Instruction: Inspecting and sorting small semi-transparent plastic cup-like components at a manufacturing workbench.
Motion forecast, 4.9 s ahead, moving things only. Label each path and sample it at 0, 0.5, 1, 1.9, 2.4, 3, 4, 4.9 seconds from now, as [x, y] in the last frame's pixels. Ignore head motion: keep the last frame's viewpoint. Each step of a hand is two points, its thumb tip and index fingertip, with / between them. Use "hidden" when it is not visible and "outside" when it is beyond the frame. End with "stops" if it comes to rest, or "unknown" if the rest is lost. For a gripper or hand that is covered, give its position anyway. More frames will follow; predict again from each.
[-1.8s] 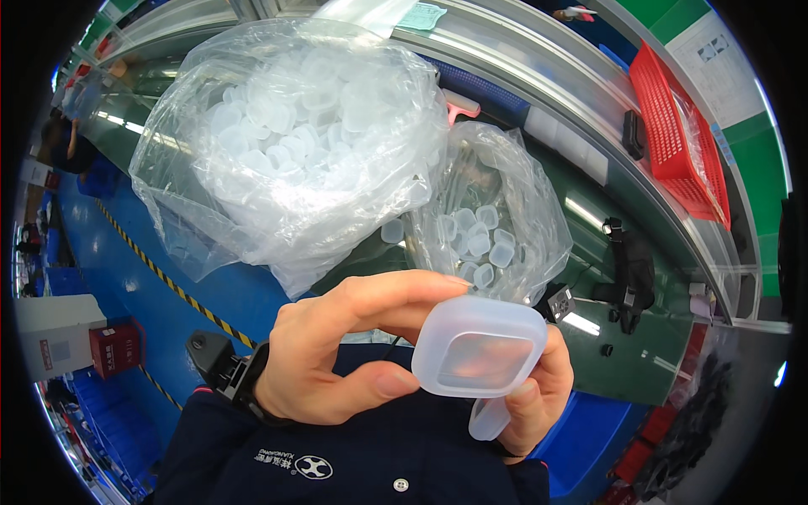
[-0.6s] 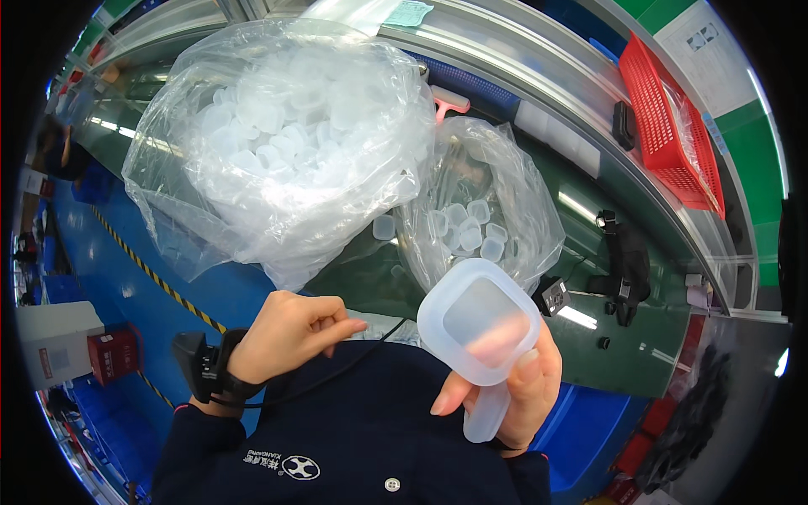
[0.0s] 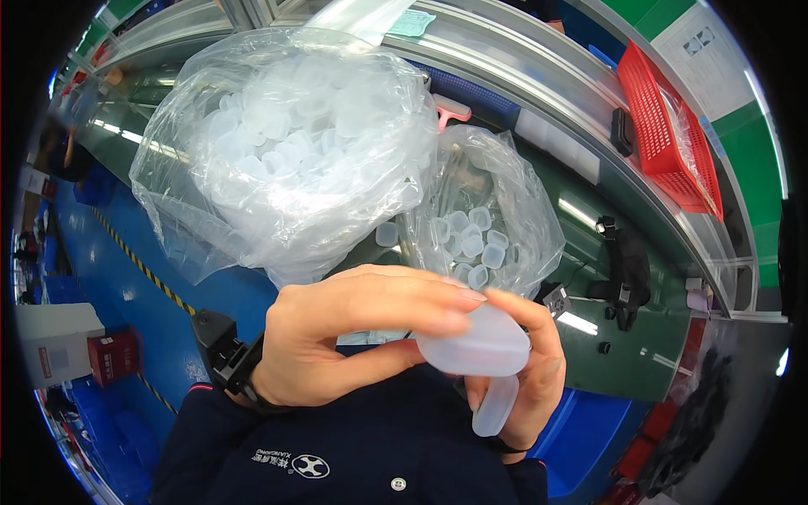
translucent plastic cup: [473, 338] [469, 341] [457, 329] [453, 362] [445, 360] [480, 282] hidden hidden
translucent plastic cup: [495, 405] [480, 412] [466, 404] [481, 403] [474, 399] [494, 341] hidden hidden
left hand: [420, 349]/[460, 292] [439, 384]/[449, 278] [423, 298]/[431, 274] [434, 375]/[435, 324] [419, 394]/[431, 323] [379, 198]/[391, 201] [296, 149]/[294, 134] [360, 263]/[339, 168]
right hand: [526, 365]/[494, 308] [479, 380]/[502, 290] [468, 367]/[490, 295] [472, 400]/[554, 278] [449, 397]/[511, 306] [494, 297]/[519, 254] [496, 248]/[497, 226] [469, 286]/[469, 240]

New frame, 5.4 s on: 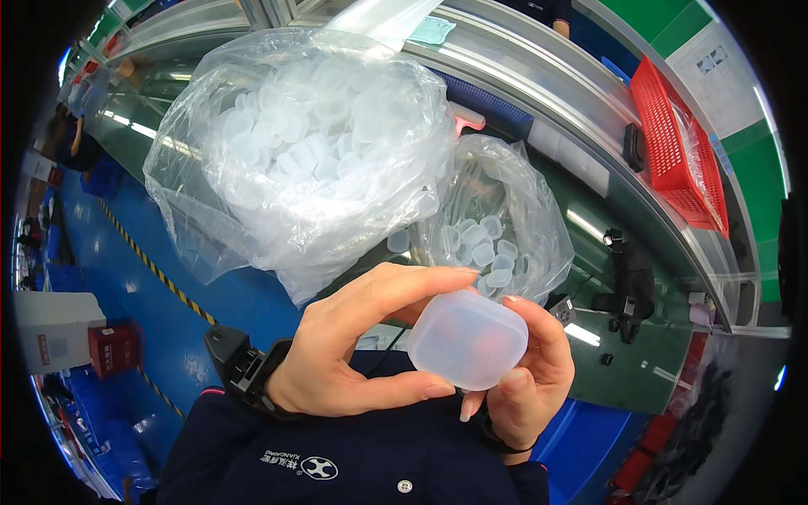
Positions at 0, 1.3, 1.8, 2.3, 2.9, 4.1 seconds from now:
translucent plastic cup: [467, 340] [480, 345] [490, 351] [478, 356] [480, 358] [469, 340]
left hand: [442, 406]/[449, 269] [454, 413]/[461, 279] [381, 327]/[401, 292] [462, 390]/[476, 306] [441, 386]/[486, 294] [476, 335]/[470, 304]
right hand: [497, 378]/[507, 297] [489, 397]/[546, 332] [510, 393]/[554, 317] [477, 395]/[517, 294] [466, 406]/[538, 296] [472, 368]/[482, 331]

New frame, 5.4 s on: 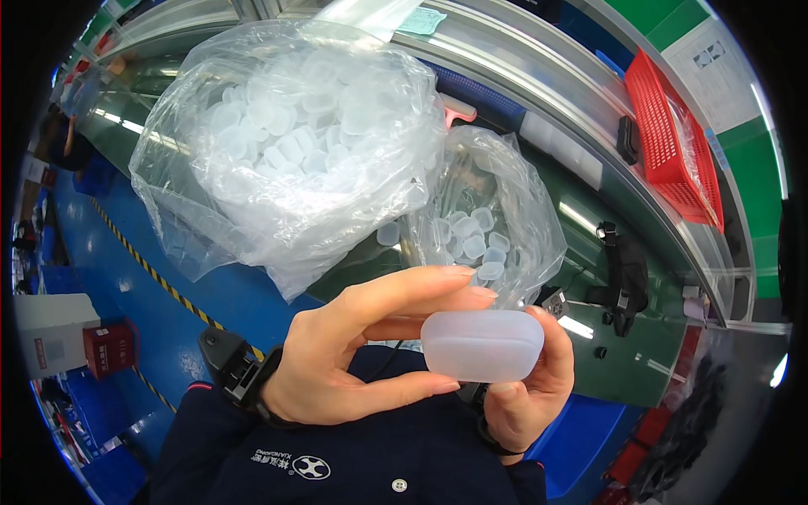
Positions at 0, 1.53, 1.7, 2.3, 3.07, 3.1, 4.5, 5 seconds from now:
translucent plastic cup: [482, 345] [479, 367] [483, 375] [488, 414] [493, 403] [493, 407] [506, 428] [485, 404]
translucent plastic cup: hidden [436, 265] [452, 323] [469, 362] [473, 358] [472, 363] [497, 375] [455, 353]
left hand: [445, 391]/[453, 263] [383, 275]/[394, 236] [404, 355]/[435, 359] [438, 400]/[447, 290] [331, 308]/[336, 311] [317, 316]/[320, 321] [419, 426]/[461, 306] [436, 369]/[468, 370]
right hand: [479, 393]/[536, 302] [506, 328]/[460, 294] [510, 328]/[466, 289] [505, 386]/[512, 327] [496, 379]/[509, 329] [493, 380]/[506, 329] [538, 397]/[529, 332] [478, 379]/[495, 294]

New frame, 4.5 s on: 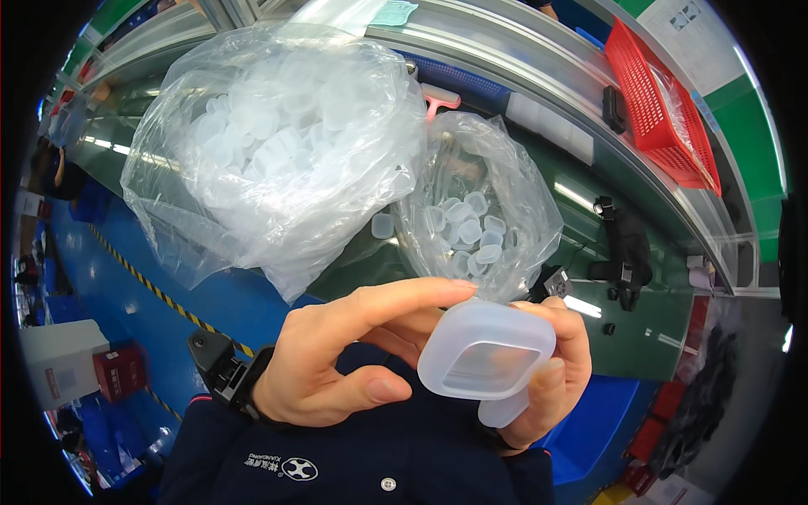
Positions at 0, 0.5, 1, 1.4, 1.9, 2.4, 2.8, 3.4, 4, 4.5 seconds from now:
translucent plastic cup: [504, 408] [481, 384] [480, 408] [489, 389] [493, 340] [466, 388] [474, 360] [465, 404] [496, 420] [464, 408]
translucent plastic cup: [486, 350] [442, 331] [460, 343] [452, 328] [469, 277] [446, 324] [431, 306] [463, 337] [478, 341] [459, 328]
left hand: [388, 402]/[444, 282] [421, 348]/[451, 345] [429, 399]/[439, 249] [416, 359]/[427, 241] [413, 287]/[423, 206] [482, 368]/[472, 280] [457, 328]/[444, 283] [343, 315]/[355, 292] [455, 398]/[467, 266] [457, 391]/[441, 273]
right hand: [535, 372]/[520, 304] [471, 358]/[481, 269] [498, 367]/[509, 283] [530, 342]/[485, 295] [523, 265]/[497, 244] [489, 331]/[479, 288] [426, 339]/[449, 283] [452, 384]/[496, 311] [524, 393]/[514, 290] [472, 377]/[514, 301]

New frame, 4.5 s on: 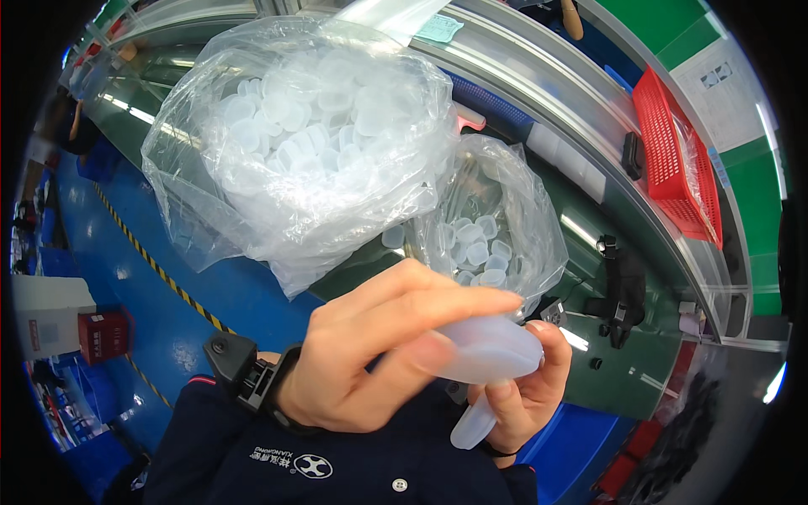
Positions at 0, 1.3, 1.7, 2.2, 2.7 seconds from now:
translucent plastic cup: hidden hidden [386, 228] [472, 334] [465, 331]
left hand: [488, 407]/[480, 299] [301, 156]/[295, 135] [371, 201]/[376, 176] [437, 380]/[462, 265] [413, 342]/[452, 354]
right hand: [485, 395]/[532, 330] [482, 259]/[500, 228] [467, 295]/[486, 245] [513, 368]/[508, 295] [511, 381]/[523, 289]

